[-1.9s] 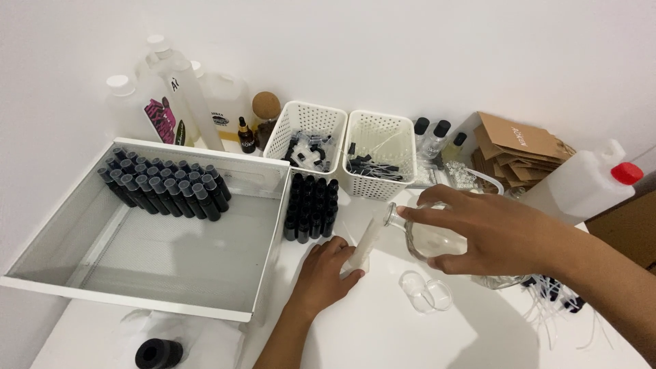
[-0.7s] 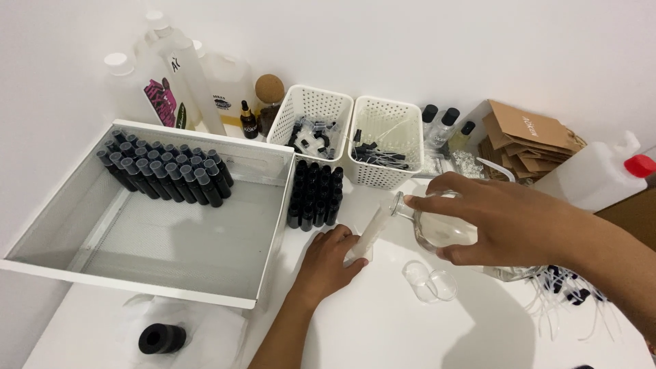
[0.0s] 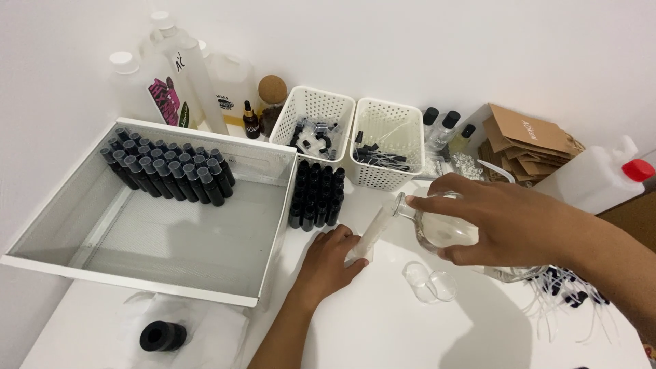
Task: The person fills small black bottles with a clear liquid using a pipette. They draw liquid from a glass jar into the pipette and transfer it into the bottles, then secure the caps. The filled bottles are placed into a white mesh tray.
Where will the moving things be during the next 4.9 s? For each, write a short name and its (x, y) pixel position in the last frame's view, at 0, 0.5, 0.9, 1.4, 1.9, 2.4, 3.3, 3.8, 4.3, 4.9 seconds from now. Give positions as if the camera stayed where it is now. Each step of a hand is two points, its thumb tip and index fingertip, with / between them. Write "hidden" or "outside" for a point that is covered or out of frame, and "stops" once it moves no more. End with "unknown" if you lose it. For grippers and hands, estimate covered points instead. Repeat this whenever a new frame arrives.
clear glass bottle: (443, 227) (442, 227) (441, 228) (442, 228) (426, 228) (415, 209) stops
squeeze wash bottle with curved spout: hidden hidden hidden hidden (492, 201) (492, 201) (492, 201) (479, 213) (503, 240) (485, 248)
right hand: (444, 256)/(409, 204) (445, 256)/(409, 203) (443, 257)/(408, 203) (444, 256)/(410, 203) (426, 255)/(414, 197) (411, 233)/(422, 180) (422, 222)/(458, 175) (461, 227)/(515, 196) (495, 257)/(512, 210) (468, 273)/(493, 215)

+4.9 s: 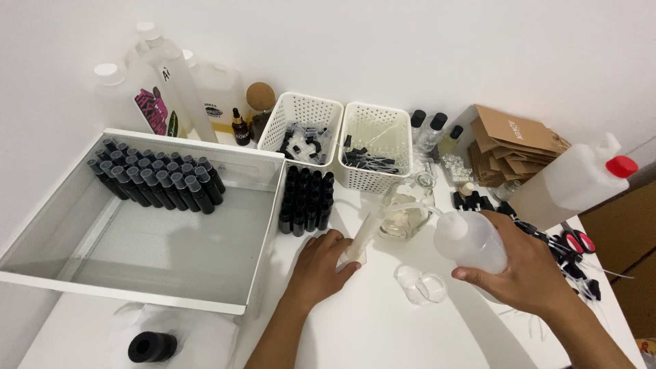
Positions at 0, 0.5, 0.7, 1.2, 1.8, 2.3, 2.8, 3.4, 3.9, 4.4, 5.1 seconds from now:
squeeze wash bottle with curved spout: (474, 247) (475, 247) (476, 247) (475, 247) (473, 247) (473, 245) (469, 247) (494, 237) (462, 211) stops
small glass beaker: (421, 285) (421, 285) (421, 285) (421, 285) (421, 285) (421, 285) (421, 285) (421, 285) (421, 285) (421, 285) (357, 263)
left hand: (356, 265)/(350, 245) (356, 265)/(350, 247) (356, 266)/(351, 246) (356, 265)/(350, 246) (357, 267)/(350, 247) (356, 266)/(350, 245) (356, 265)/(350, 245) (356, 265)/(351, 247) (351, 260)/(351, 241) (333, 256)/(336, 257) (363, 281)/(353, 247)
right hand: (457, 273)/(480, 214) (461, 270)/(482, 214) (462, 271)/(481, 217) (463, 273)/(481, 216) (461, 273)/(479, 216) (461, 271)/(479, 216) (456, 272)/(475, 218) (487, 259)/(514, 216) (447, 220)/(476, 197) (425, 322)/(447, 256) (410, 273)/(402, 235)

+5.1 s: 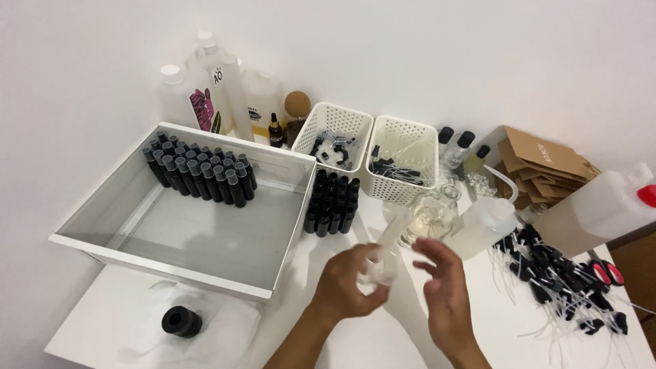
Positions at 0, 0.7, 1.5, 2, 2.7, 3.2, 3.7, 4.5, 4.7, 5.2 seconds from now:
plastic measuring cylinder: (395, 228) (428, 253) (438, 268) (436, 266) (440, 264) (443, 258) (445, 255) (450, 253) (450, 254) (437, 260)
left hand: (384, 283)/(377, 248) (388, 274)/(368, 242) (404, 295)/(388, 257) stops
right hand: (433, 276)/(427, 242) (424, 269)/(415, 243) (450, 283)/(447, 265) (448, 280)/(447, 265) (452, 276)/(453, 263) (456, 271)/(456, 258) (458, 268)/(463, 255) (462, 266)/(469, 254) (461, 267)/(468, 255) (446, 272)/(455, 261)

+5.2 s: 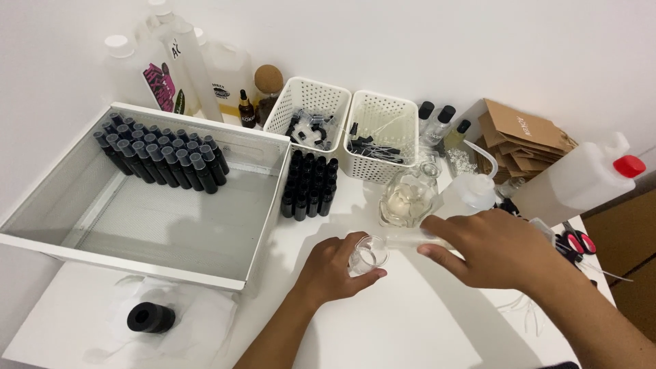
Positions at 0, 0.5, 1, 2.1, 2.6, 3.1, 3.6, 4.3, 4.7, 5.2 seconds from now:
plastic measuring cylinder: (415, 239) (400, 243) (403, 238) (377, 181) stops
small glass beaker: (368, 254) (363, 254) (364, 252) (351, 242) (350, 240) (381, 257) (400, 249) (400, 251) (411, 253) (416, 249)
small black bottle: hidden hidden hidden hidden hidden hidden hidden (309, 217) (346, 238) (351, 239)
left hand: (382, 273)/(365, 239) (373, 263)/(373, 233) (376, 264)/(363, 230) (366, 260)/(348, 227) (359, 261)/(348, 225) (375, 271)/(371, 239) (315, 219)/(303, 198) (320, 226)/(318, 228) (352, 236)/(349, 234) (361, 244)/(346, 220)
right hand: (424, 251)/(433, 239) (419, 258)/(419, 243) (416, 249)/(417, 246) (378, 167)/(390, 140) (373, 196)/(380, 177) (369, 278)/(376, 235) (398, 261)/(404, 234) (400, 262)/(406, 234) (407, 260)/(416, 234) (407, 261)/(422, 234)

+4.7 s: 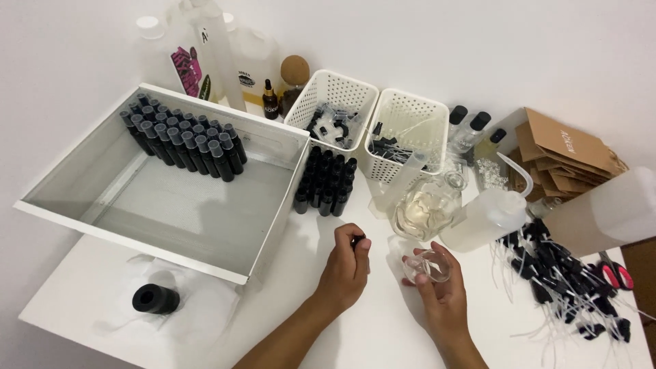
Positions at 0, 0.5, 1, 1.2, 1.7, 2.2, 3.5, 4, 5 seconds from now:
small glass beaker: (425, 266) (431, 263) (441, 267) (430, 263) (429, 242) (424, 239) (416, 242) stops
small black bottle: (358, 243) (363, 244) (363, 237) (367, 239) (377, 243) (383, 247) stops
left hand: (364, 242)/(362, 239) (374, 251)/(360, 225) (371, 245)/(369, 223) (372, 248)/(372, 224) (377, 253)/(380, 230) (380, 258)/(386, 235) stops
right hand: (421, 274)/(433, 246) (421, 275)/(440, 248) (436, 280)/(449, 249) (424, 277)/(435, 247) (418, 260)/(426, 222) (418, 259)/(421, 217) (418, 256)/(415, 221) stops

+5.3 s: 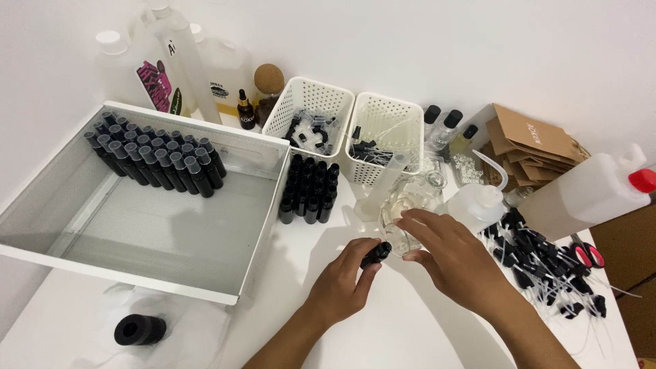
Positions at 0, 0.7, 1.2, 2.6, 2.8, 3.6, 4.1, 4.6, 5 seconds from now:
small glass beaker: (404, 240) (404, 239) (403, 238) (403, 240) (402, 239) (400, 240) (396, 242) (421, 244) (399, 279)
small black bottle: (375, 254) (376, 254) (375, 253) (374, 253) (374, 252) (373, 253) (370, 254) (364, 248) (357, 244)
left hand: (374, 266)/(378, 241) (374, 265)/(377, 241) (374, 265)/(377, 241) (373, 263)/(376, 240) (373, 264)/(376, 241) (371, 264)/(375, 241) (370, 263)/(375, 240) (366, 258)/(365, 234) (362, 255)/(358, 232)
right hand: (406, 254)/(401, 223) (407, 253)/(399, 222) (406, 251)/(397, 222) (406, 252)/(391, 225) (407, 252)/(390, 227) (433, 246)/(386, 232) (443, 247)/(381, 234) (410, 262)/(431, 222) (393, 296)/(405, 267)

